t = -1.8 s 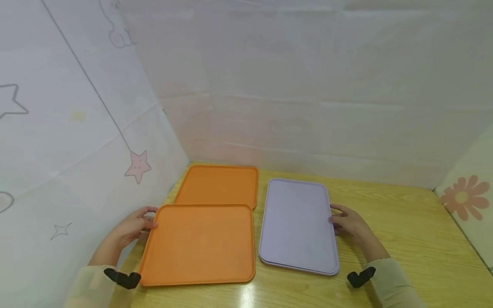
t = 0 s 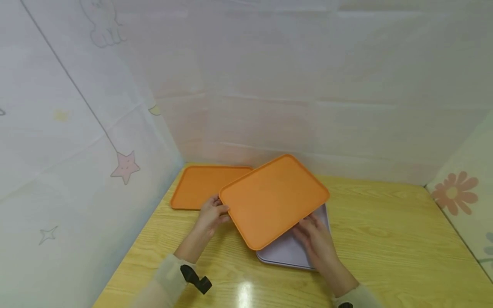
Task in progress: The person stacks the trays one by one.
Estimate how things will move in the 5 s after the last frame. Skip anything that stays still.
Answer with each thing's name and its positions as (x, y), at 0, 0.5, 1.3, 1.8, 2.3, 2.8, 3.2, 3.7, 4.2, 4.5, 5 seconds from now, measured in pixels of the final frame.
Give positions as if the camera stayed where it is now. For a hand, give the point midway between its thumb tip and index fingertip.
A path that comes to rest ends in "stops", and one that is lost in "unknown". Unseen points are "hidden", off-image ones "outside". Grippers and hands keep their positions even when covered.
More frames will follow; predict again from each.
orange plastic tray: (273, 199) (281, 200) (286, 210) (286, 220) (290, 221) (292, 220) stops
left hand: (222, 201) (231, 208) (240, 197) (247, 199) (250, 202) (252, 203) (254, 203) (256, 204) (256, 205) (257, 205) (250, 203)
right hand: (296, 215) (305, 211) (316, 209) stops

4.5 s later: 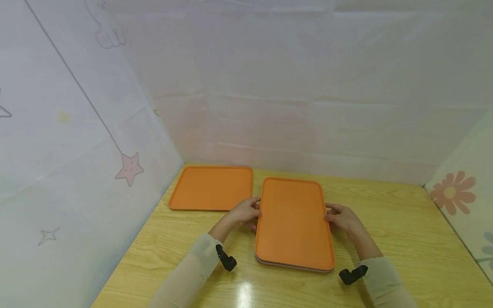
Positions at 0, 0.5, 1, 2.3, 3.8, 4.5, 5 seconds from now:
left hand: (255, 205) (248, 204) (216, 196) (178, 185) (168, 192) (161, 195) (167, 194)

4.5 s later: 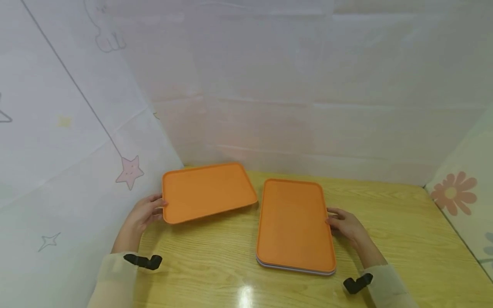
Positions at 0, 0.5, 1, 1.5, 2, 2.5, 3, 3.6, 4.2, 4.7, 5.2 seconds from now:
orange plastic tray: (207, 192) (214, 189) (229, 191) (246, 196) (257, 197) (267, 196) (276, 193) (281, 192) (286, 195) (290, 204) (288, 214)
left hand: (161, 198) (166, 197) (183, 202) (198, 204) (208, 205) (220, 206) (230, 208) (236, 209) (238, 208) (232, 203) (242, 196)
right hand: (320, 215) (325, 215) (308, 219) (297, 222) (291, 222) (293, 218) (299, 213) (304, 208) (311, 206) (321, 204) (322, 207)

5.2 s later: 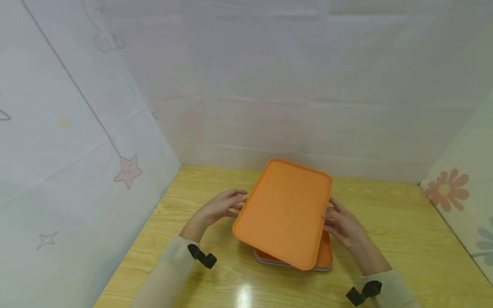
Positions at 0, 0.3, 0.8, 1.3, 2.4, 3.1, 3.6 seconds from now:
orange plastic tray: (286, 211) (284, 218) (289, 220) (292, 220) stops
left hand: (240, 194) (244, 192) (249, 196) (252, 196) (255, 199) stops

